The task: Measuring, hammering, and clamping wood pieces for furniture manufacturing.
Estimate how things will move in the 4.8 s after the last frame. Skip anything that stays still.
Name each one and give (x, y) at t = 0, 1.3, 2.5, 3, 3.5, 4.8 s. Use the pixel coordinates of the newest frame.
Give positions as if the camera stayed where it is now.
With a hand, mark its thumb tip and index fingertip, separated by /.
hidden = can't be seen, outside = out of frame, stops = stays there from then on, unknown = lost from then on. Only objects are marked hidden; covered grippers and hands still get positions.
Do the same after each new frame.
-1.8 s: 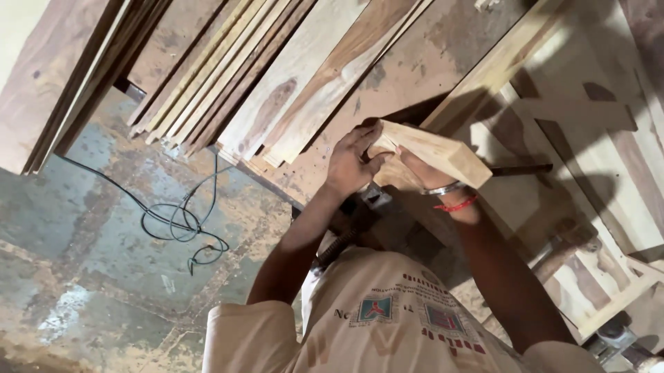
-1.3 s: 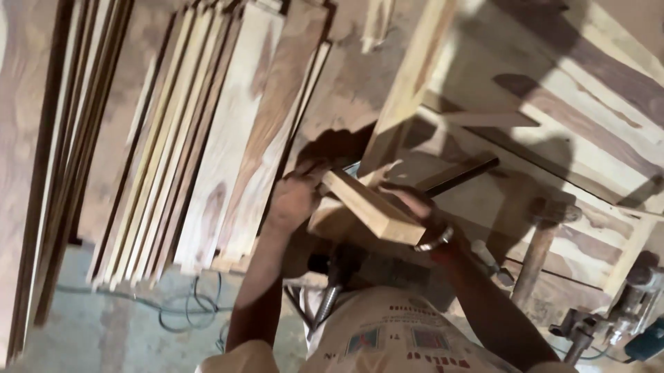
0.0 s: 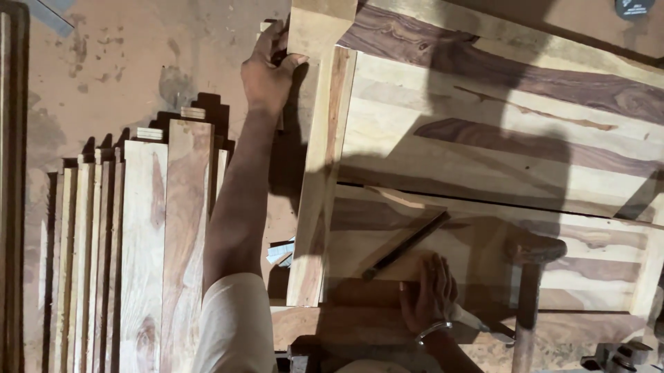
short pale wooden beam: (317, 25) (313, 20) (322, 14) (318, 33) (310, 50) hidden
left hand: (300, 54)/(277, 21) (309, 56)/(284, 34) (314, 57)/(293, 29) (314, 55)/(291, 36) (319, 61)/(295, 39) outside/(296, 371)

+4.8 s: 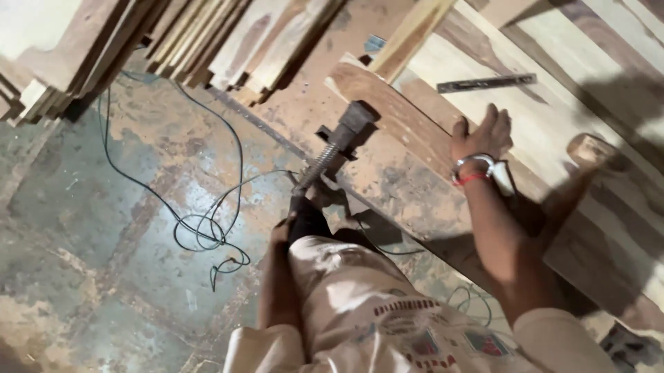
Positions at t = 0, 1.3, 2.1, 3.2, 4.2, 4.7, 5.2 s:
blue tape measure: hidden (251, 286) (187, 264) (196, 253) (168, 266) (119, 186) (114, 114)
left hand: (297, 213)/(291, 211) (242, 262)/(246, 257) (190, 270)/(181, 259) (202, 258)/(198, 247) (160, 269)/(174, 264) (121, 216)/(105, 202) (98, 105)/(99, 110)
right hand: (461, 122)/(495, 105) (196, 277)/(201, 259) (209, 252)/(212, 248) (230, 247)/(235, 244) (200, 228)/(200, 218) (115, 198)/(113, 178) (101, 123)/(109, 83)

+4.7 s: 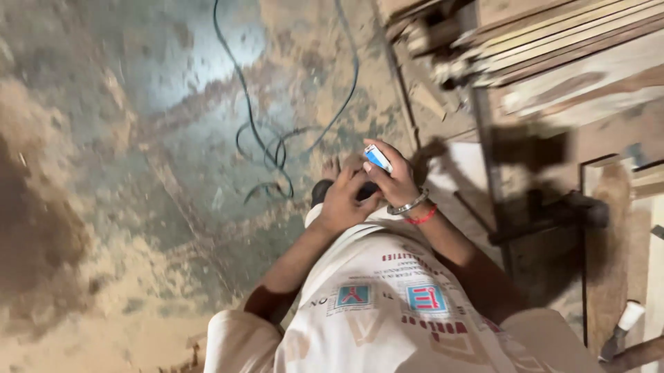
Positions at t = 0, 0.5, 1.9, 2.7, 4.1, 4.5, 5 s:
blue tape measure: (378, 159) (464, 113) (415, 6) outside outside outside (338, 4)
left hand: (376, 195)/(369, 173) (457, 94)/(448, 96) outside outside outside outside outside
right hand: (370, 169)/(370, 144) (452, 117)/(476, 76) outside outside outside outside outside/(343, 10)

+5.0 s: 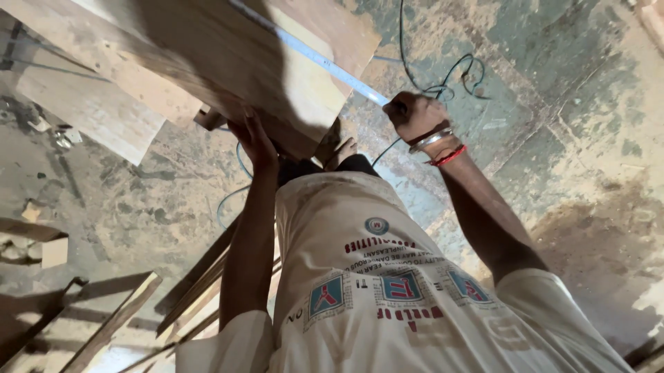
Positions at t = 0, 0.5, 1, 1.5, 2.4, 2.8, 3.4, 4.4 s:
blue tape measure: (397, 110) (404, 97) (403, 105) (389, 92) (373, 100) (384, 95) (399, 100) (480, 136)
wide wooden panel: (228, 54) outside outside outside outside outside (247, 64) outside
left hand: (249, 116)/(229, 109) (260, 96)/(239, 89) (257, 100)/(240, 91) (293, 108)/(244, 107) (278, 109)/(238, 109) (277, 111)/(236, 109) (272, 122)/(247, 115) (265, 58)/(237, 33)
right hand: (388, 109)/(396, 103) (392, 95)/(399, 96) (392, 105)/(396, 103) (377, 93)/(384, 90) (359, 91)/(363, 98) (367, 84)/(376, 92) (389, 96)/(398, 94) (470, 132)/(475, 135)

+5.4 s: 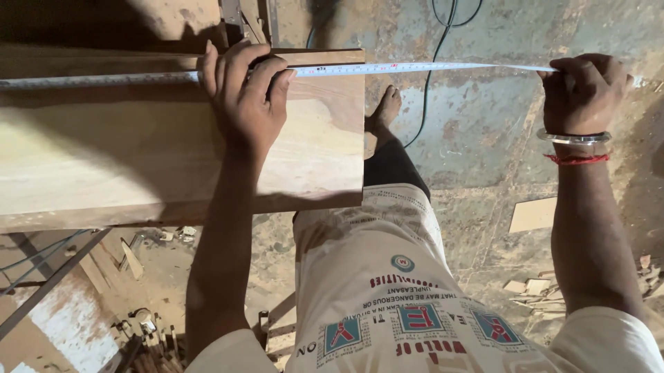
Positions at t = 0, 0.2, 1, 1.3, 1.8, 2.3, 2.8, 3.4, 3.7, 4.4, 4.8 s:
blue tape measure: (562, 75) (565, 71) (553, 62) (551, 64) (552, 64) (550, 63) (551, 57) stops
left hand: (289, 71)/(280, 66) (288, 71)/(279, 65) (288, 69)/(274, 67) (287, 68)/(274, 66) (288, 69)/(275, 66) (290, 70)/(274, 66) (289, 68)/(273, 62) (284, 64)/(268, 56) stops
right hand: (556, 84)/(558, 75) (556, 82)/(560, 71) (543, 73)/(552, 64) (541, 73)/(548, 61) (540, 75)/(549, 62) (531, 75)/(544, 60) (538, 69)/(550, 59) (539, 63)/(550, 49) stops

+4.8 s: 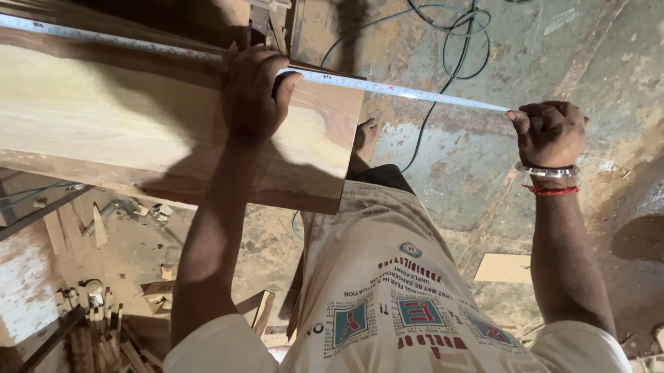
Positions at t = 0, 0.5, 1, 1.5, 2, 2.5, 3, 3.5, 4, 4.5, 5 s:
wide wooden panel: (171, 116) (158, 118) (161, 118) (161, 117) (154, 119) (155, 119) (165, 121) (183, 123) (180, 127) (174, 124) (173, 127)

